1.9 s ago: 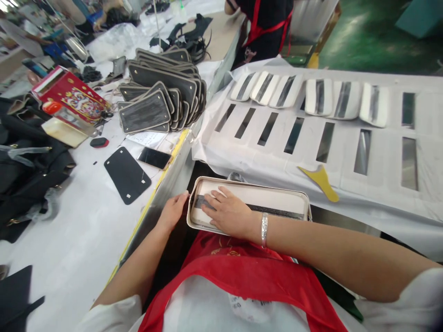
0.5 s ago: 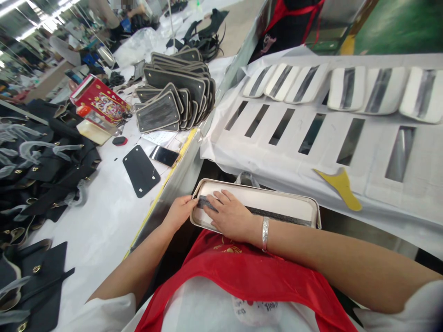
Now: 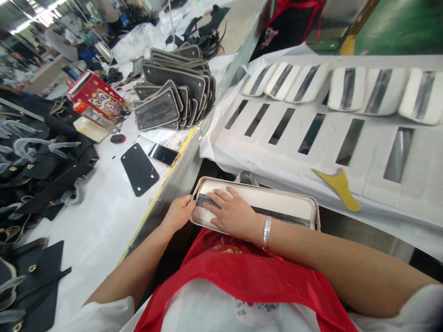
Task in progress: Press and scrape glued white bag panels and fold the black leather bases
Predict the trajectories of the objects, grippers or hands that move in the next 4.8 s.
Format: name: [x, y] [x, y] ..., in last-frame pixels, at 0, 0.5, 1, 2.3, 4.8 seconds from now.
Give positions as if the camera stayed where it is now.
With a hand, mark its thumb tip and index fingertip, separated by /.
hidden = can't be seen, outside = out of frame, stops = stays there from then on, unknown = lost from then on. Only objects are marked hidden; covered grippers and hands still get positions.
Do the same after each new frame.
black leather bag with white glue-striped base panel: [255, 212] [255, 210] [257, 209] [256, 211] [243, 210]
left hand: [196, 200]/[198, 207] [198, 197]/[193, 208] [197, 196]/[195, 206] [199, 193]/[198, 199] [289, 238]/[305, 219]

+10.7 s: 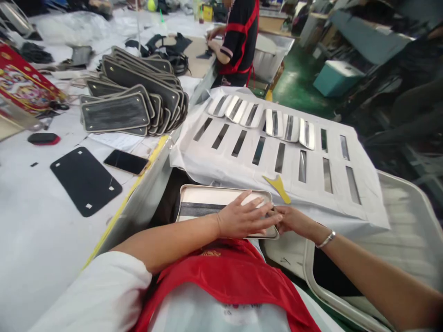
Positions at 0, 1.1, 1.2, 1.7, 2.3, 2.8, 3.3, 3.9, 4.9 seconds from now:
left hand: [265, 233]/[282, 220] [197, 188]/[190, 188] [217, 192]/[214, 183] [226, 193]/[228, 189] [225, 191]/[227, 192] [224, 192]/[225, 195] [227, 199]/[227, 196] [243, 196]/[244, 195] [200, 186]/[206, 185]
right hand: [267, 211]/[274, 219] [269, 214]/[281, 222] [267, 215]/[281, 221] [241, 192]/[237, 193] [238, 192]/[231, 190] [238, 194]/[230, 192] [247, 193]/[239, 191] [258, 195]/[253, 195] [232, 190]/[225, 187]

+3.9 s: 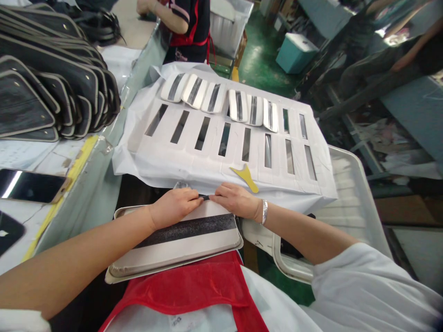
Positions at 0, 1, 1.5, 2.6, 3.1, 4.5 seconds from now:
black leather bag with white glue-striped base panel: [179, 231] [178, 230] [173, 230] [170, 230] [174, 235] [171, 236]
left hand: [197, 205]/[201, 202] [138, 206]/[149, 200] [129, 214]/[147, 207] [132, 224]/[149, 215] [174, 272]/[179, 259] [176, 269]/[184, 259]
right hand: [215, 201]/[211, 200] [180, 203]/[174, 199] [167, 207]/[161, 205] [205, 213]/[194, 207] [198, 271]/[195, 262] [193, 260]/[196, 237]

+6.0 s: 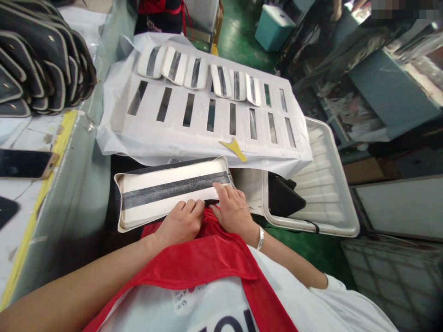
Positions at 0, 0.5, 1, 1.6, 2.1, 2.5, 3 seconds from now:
left hand: [200, 214]/[200, 211] [204, 212]/[203, 210] [185, 221]/[186, 205] [137, 229]/[143, 223] [135, 229]/[141, 223] [137, 221]/[139, 224] [136, 218]/[136, 221]
right hand: [214, 203]/[214, 185] [222, 195]/[224, 201] [210, 199]/[204, 185] [164, 218]/[168, 217] [159, 220]/[165, 219] [157, 215]/[164, 216] [158, 221]/[155, 215]

